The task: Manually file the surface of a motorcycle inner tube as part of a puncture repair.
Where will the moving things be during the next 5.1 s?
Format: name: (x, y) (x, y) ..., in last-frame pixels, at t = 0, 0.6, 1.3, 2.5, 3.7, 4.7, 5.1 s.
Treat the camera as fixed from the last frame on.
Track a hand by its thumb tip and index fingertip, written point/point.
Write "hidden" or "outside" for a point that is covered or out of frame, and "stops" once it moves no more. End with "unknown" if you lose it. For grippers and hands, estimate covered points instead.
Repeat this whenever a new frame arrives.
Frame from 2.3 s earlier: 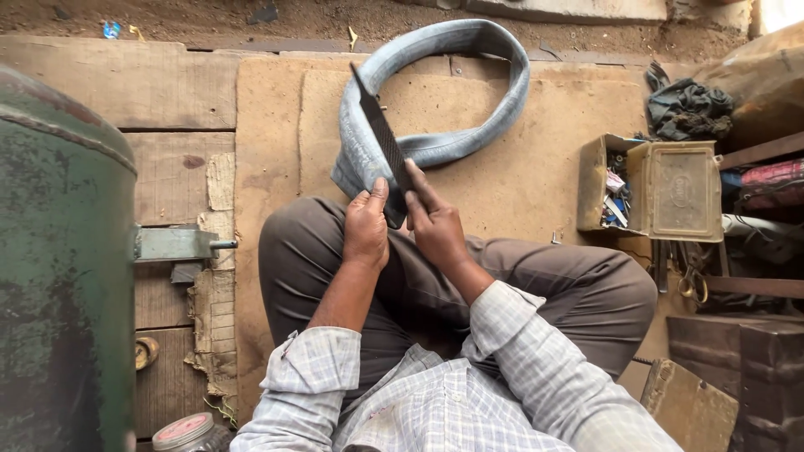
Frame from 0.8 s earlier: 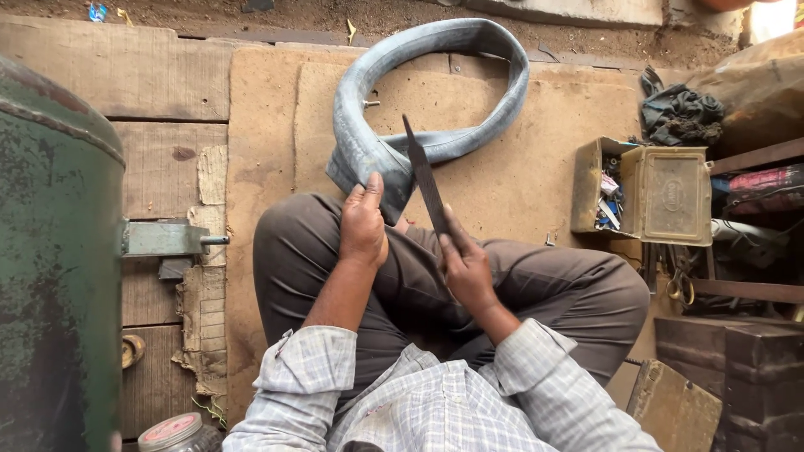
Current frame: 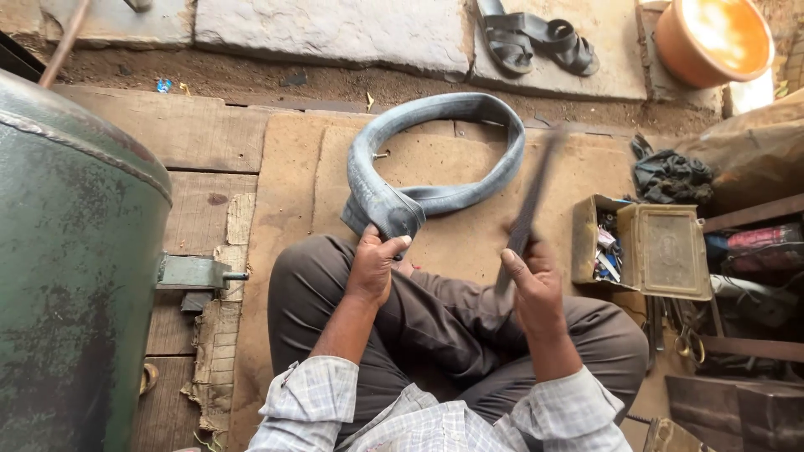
metal hand file: (528, 211) (465, 223) (431, 269) (436, 266) (437, 263) (415, 178) (414, 223)
left hand: (406, 236)/(405, 214) (409, 250)/(402, 218) (402, 247)/(403, 226) (405, 252)/(411, 227) (408, 248)/(402, 212) (407, 245)/(408, 222) (410, 251)/(414, 240)
right hand: (509, 253)/(515, 226) (467, 270)/(458, 254) (457, 318)/(451, 289) (466, 318)/(463, 288) (462, 316)/(458, 288) (430, 240)/(432, 212) (433, 277)/(431, 253)

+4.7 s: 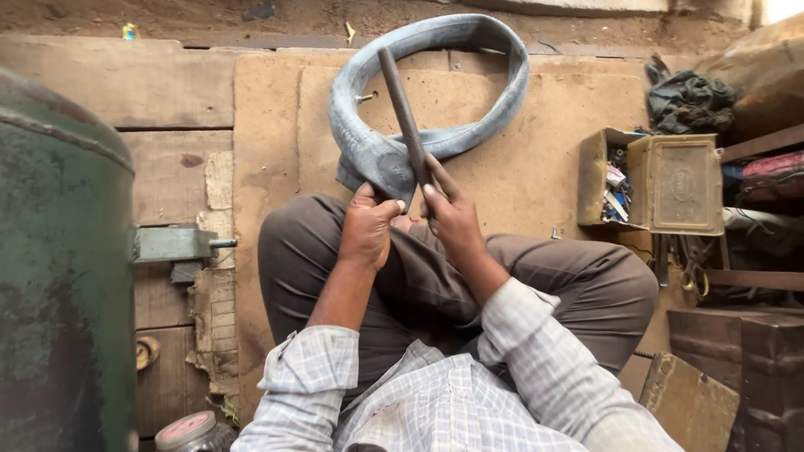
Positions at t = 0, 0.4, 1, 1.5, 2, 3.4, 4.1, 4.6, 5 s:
metal hand file: (407, 126) (406, 174) (412, 181) (424, 222) (422, 212) (419, 196) (400, 144) (415, 184) (430, 201)
left hand: (403, 203)/(402, 177) (406, 209)/(409, 196) (410, 208)/(413, 199) (408, 206)/(407, 194) (401, 206)/(401, 190) (403, 211)/(405, 191) (402, 206)/(401, 188) (401, 205)/(399, 184) (400, 203)/(397, 178)
right hand: (428, 196)/(428, 164) (432, 235)/(429, 208) (441, 249)/(439, 217) (459, 284)/(454, 254) (459, 276)/(457, 245) (443, 257)/(441, 228) (424, 205)/(421, 177) (441, 245)/(437, 217) (455, 253)/(450, 226)

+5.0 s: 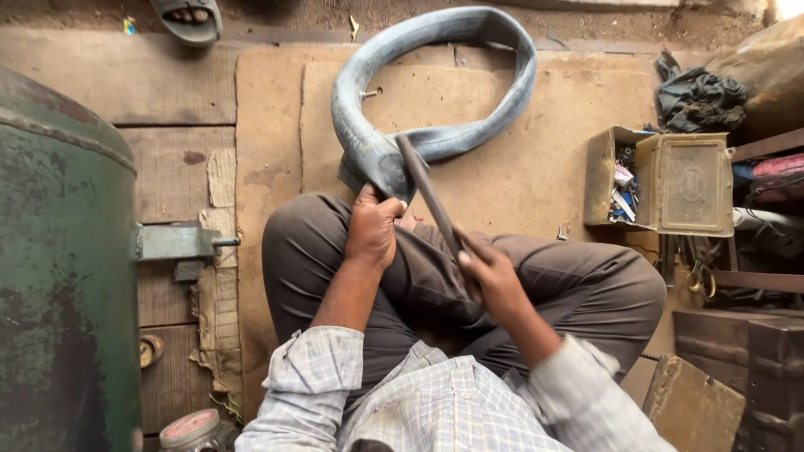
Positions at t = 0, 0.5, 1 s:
metal hand file: (435, 205) (490, 136) (516, 167)
grey rubber inner tube: (358, 133) (362, 135) (374, 141)
left hand: (403, 203)/(400, 178) (408, 196)/(395, 170) (407, 210)/(366, 178)
right hand: (458, 254)/(453, 227) (498, 172)/(495, 158) (709, 331)/(728, 329)

